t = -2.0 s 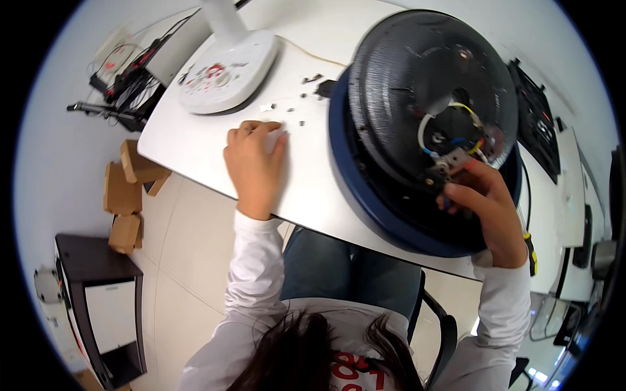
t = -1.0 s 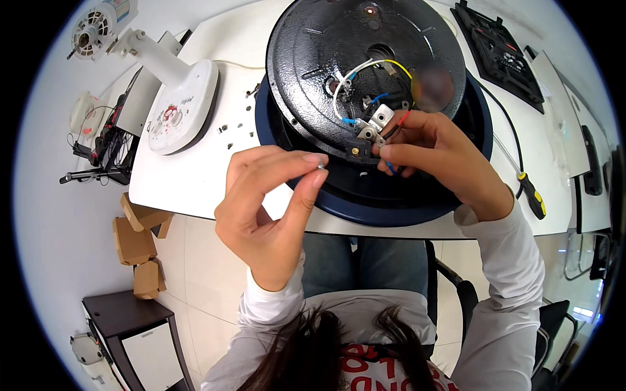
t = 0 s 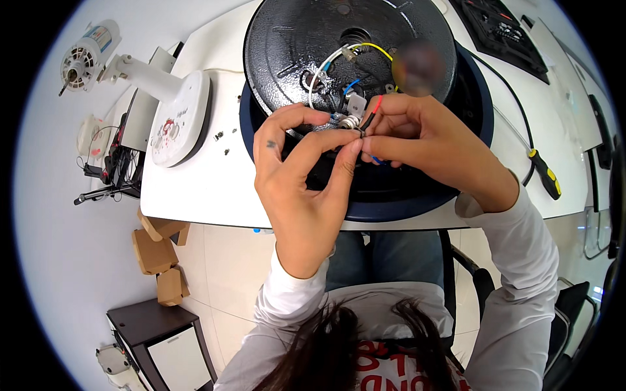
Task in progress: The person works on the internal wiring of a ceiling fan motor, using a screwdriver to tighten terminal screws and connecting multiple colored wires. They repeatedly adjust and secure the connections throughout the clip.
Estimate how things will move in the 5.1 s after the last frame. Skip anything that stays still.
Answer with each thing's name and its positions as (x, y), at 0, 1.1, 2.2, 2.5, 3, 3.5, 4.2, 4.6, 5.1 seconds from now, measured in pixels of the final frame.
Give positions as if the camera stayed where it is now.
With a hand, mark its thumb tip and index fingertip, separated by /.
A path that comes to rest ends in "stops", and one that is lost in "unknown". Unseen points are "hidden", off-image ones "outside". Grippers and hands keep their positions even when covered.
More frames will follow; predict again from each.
black and metal thermostat switch: (350, 119) (345, 125) (365, 122) (368, 124) (380, 132) (378, 132) (363, 128) (359, 136) (350, 136)
small silver screw: (362, 136) (359, 143) (383, 138) (384, 137) (396, 153) (401, 161) (410, 143) (409, 139) (417, 131)
blue wire with ring terminal: (376, 159) hidden hidden hidden hidden hidden (406, 148) (400, 144) (405, 137)
red and black wire with ring terminal: (376, 108) (366, 113) (400, 100) (404, 105) (424, 115) (422, 114) (415, 113) (407, 118) (396, 124)
left hand: (350, 145)/(345, 133) (351, 149)/(330, 111) (381, 149)/(350, 100) (382, 151)/(347, 112) (393, 172)/(367, 118) (393, 182)/(363, 122) (373, 153)/(361, 126) (370, 152)/(364, 129) (357, 161)/(354, 136)
right hand: (370, 148)/(369, 148) (366, 153)/(372, 146) (391, 156)/(402, 124) (398, 153)/(398, 133) (398, 164)/(404, 147) (405, 165)/(405, 151) (409, 153)/(412, 138) (409, 152)/(412, 137) (415, 144)/(421, 126)

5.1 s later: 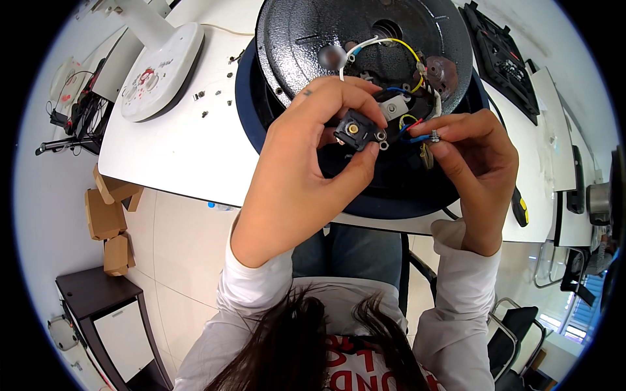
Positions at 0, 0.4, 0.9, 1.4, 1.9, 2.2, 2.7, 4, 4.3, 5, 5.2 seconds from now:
black and metal thermostat switch: (364, 123) (364, 121) (364, 124) (361, 113) (374, 100) (376, 105) (373, 106) (413, 87) (421, 90) (417, 94) (419, 100)
small silver screw: (434, 136) (432, 125) (450, 112) (436, 128) (424, 126) (420, 123) (427, 119) (430, 115) (435, 114) stops
blue wire with ring terminal: (421, 139) (418, 130) (435, 121) (422, 134) (411, 130) hidden hidden (417, 123) hidden hidden hidden
red and black wire with ring terminal: (415, 124) (414, 130) (413, 137) (419, 96) (427, 74) (431, 77) (420, 78) (441, 79) (451, 81) (465, 93) (461, 92)
left hand: (363, 151)/(372, 124) (368, 148)/(375, 124) (382, 132)/(386, 128) (391, 126)/(392, 114) (414, 112)/(410, 99) (415, 114)/(414, 101) (414, 119)/(411, 104) (401, 83)/(406, 27) (406, 93)/(409, 33) (415, 114)/(420, 53) (424, 134)/(416, 61)
right hand: (428, 148)/(439, 133) (432, 137)/(439, 122) (444, 125)/(448, 112) (432, 139)/(440, 121) (422, 137)/(434, 123) (420, 136)/(431, 124) (427, 127)/(439, 120) (428, 123)/(435, 102) (430, 124)/(442, 100) (433, 127)/(446, 108) (434, 126)/(446, 108)

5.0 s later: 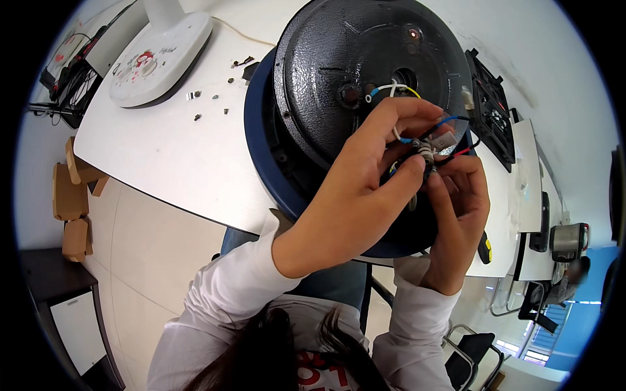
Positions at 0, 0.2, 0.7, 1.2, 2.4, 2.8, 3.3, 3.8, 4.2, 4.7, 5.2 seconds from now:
black and metal thermostat switch: (425, 152) (424, 156) (412, 160) (409, 161) (413, 164) (416, 165) (412, 166) (417, 167) stops
small silver screw: (433, 169) (432, 169) (417, 176) (412, 178) (409, 181) hidden hidden hidden hidden hidden hidden
red and black wire with ring terminal: (462, 152) (459, 151) (445, 160) (442, 167) (442, 174) (445, 172) (440, 167) (450, 160) (450, 157) (450, 158) (456, 160)
left hand: (420, 169)/(437, 115) (421, 186)/(429, 119) (403, 185)/(415, 132) (403, 185)/(414, 138) (403, 187)/(414, 140) (406, 188)/(420, 141) (404, 196)/(417, 146) (401, 191)/(422, 132) (394, 187)/(424, 130) (393, 187)/(423, 132) (414, 184)/(433, 129)
right hand: (427, 177)/(441, 162) (428, 177)/(442, 163) (415, 181)/(427, 177) (413, 188)/(416, 167) (412, 186)/(421, 172) (417, 183)/(421, 169) (416, 182)/(420, 170) (433, 178)/(431, 172) (433, 178)/(428, 170) (427, 186)/(428, 173) (434, 180)/(430, 160)

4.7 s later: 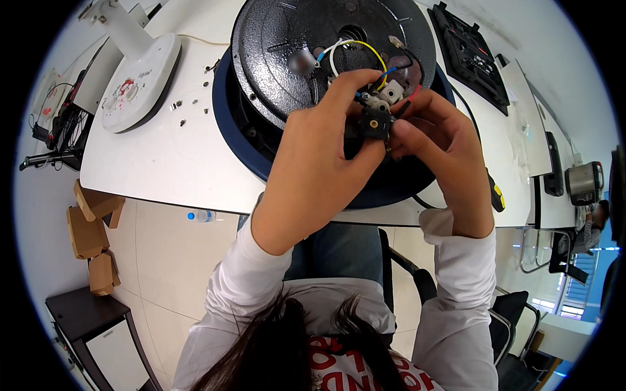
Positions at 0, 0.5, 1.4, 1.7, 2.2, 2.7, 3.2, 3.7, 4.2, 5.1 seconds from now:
black and metal thermostat switch: (379, 110) (380, 106) (375, 111) (378, 110) (380, 111) (379, 111) (378, 110) (367, 114) (364, 114) (342, 112)
small silver screw: hidden hidden (389, 120) (392, 121) hidden hidden hidden (385, 128) (380, 121) (358, 127)
yellow and black screwdriver: (495, 193) (495, 193) (495, 193) (487, 176) (499, 217) (499, 226) (503, 230) (504, 239) (499, 245) (489, 235)
red and black wire with ring terminal: (414, 95) (420, 94) (414, 94) (415, 93) (415, 94) (414, 92) (406, 89) (385, 88) (382, 90) (376, 93)
left hand: (365, 137)/(378, 76) (383, 129)/(385, 70) (381, 132)/(383, 79) (383, 133)/(384, 79) (384, 133)/(384, 78) (378, 132)/(380, 80) (376, 131)/(378, 79) (360, 133)/(365, 80) (353, 130)/(366, 73) (340, 125)/(346, 80)
right hand: (396, 126)/(398, 116) (400, 118)/(396, 103) (495, 165)/(501, 150) (491, 189)/(495, 175) (496, 241)/(509, 212) (498, 246)/(510, 216) (503, 249)/(517, 218) (508, 265)/(516, 235) (480, 275)/(508, 247) (476, 261)/(496, 235)

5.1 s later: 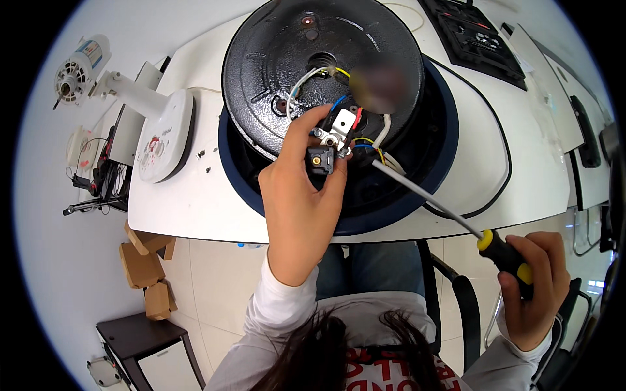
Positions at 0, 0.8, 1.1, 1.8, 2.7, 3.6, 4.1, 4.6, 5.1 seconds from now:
black and metal thermostat switch: (329, 143) (327, 144) (314, 140) (311, 141) (330, 145) (354, 133) (354, 134) (359, 138) (360, 142)
small silver screw: (347, 153) (345, 152) (330, 148) (326, 148) hidden (374, 147) (379, 145) (383, 150) (383, 156)
yellow and black screwdriver: (495, 248) (519, 225) (508, 195) (479, 170) (467, 174) hidden hidden hidden hidden
red and black wire with ring terminal: (358, 115) (356, 122) (336, 111) (329, 114) (355, 125) (408, 140) (421, 136) (423, 133) (419, 137)
left hand: (331, 155)/(324, 111) (335, 153)/(322, 114) (337, 146)/(319, 110) (337, 145)/(319, 110) (344, 157)/(325, 113) (356, 158)/(342, 112) (360, 160)/(342, 110) (368, 167)/(346, 113) (368, 168)/(348, 117)
right hand: (491, 274)/(514, 241) (527, 246)/(526, 222) (510, 202)/(517, 195) (481, 174)/(486, 160) (345, 164)/(356, 140) (387, 155)/(387, 133) (393, 149)/(392, 128) (394, 159)/(398, 131) (399, 155)/(400, 135)

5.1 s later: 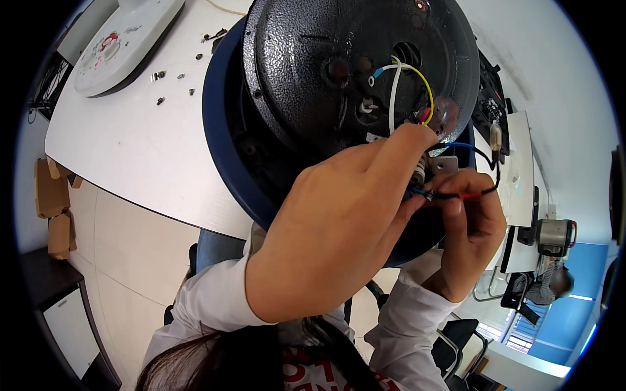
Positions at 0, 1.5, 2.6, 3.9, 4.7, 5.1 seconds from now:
small silver screw: (429, 196) hidden hidden (415, 186) stops
red and black wire with ring terminal: (468, 196) (461, 203) (461, 173) (451, 184) (452, 176) (454, 182)
left hand: (406, 201)/(429, 143) (411, 199)/(433, 139) (405, 204)/(425, 138) (399, 194)/(423, 138) (398, 198)/(415, 139) (399, 198)/(418, 141)
right hand: (438, 200)/(448, 181) (413, 203)/(437, 183) (421, 185)/(438, 169) (417, 192)/(422, 174) (441, 198)/(439, 168) (447, 233)/(460, 226)

